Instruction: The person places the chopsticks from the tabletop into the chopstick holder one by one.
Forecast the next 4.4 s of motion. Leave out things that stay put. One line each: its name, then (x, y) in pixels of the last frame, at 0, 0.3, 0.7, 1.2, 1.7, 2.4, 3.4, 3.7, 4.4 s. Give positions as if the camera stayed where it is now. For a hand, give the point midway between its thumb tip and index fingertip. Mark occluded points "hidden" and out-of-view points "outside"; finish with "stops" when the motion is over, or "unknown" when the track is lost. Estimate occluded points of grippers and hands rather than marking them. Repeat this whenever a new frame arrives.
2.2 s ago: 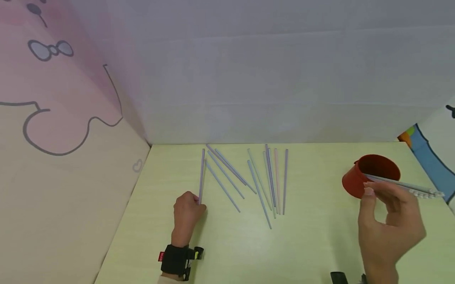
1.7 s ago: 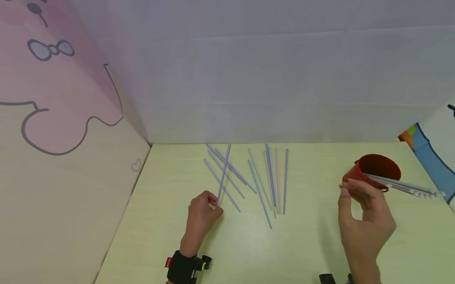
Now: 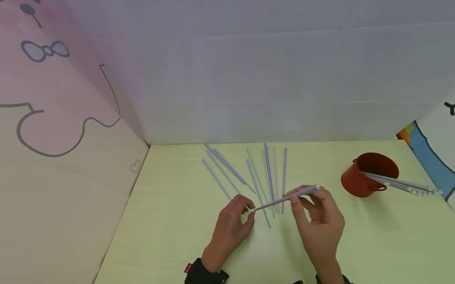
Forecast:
purple chopstick: (283, 200) (313, 191) (351, 184) (409, 179) (424, 179) (414, 182) hidden hidden hidden
light blue chopstick: (220, 185) (220, 185) (220, 185) (220, 185) (220, 185) (208, 187) (208, 183) (218, 177) (252, 184)
left hand: (251, 211) (242, 207) (223, 199) (216, 194) (221, 194) (206, 198) (206, 200) (214, 199) (240, 204)
right hand: (296, 196) (325, 190) (364, 182) (444, 174) outside (434, 178) (409, 189) (361, 191) (299, 195)

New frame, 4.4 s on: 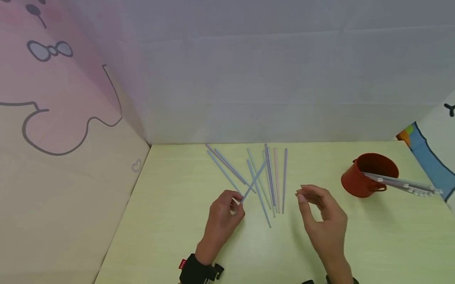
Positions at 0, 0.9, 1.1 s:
light blue chopstick: (253, 184) (272, 207) (279, 203)
left hand: (240, 204) (258, 216) (257, 214)
right hand: (299, 194) (279, 205) (285, 202)

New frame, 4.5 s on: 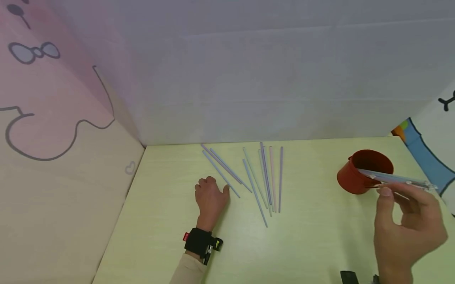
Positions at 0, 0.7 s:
right hand: (389, 186) (340, 192)

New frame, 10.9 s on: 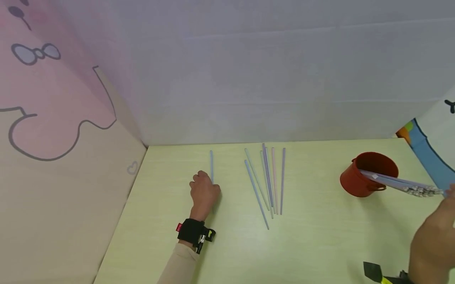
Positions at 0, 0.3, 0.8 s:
light blue chopstick: hidden (203, 180) (214, 174)

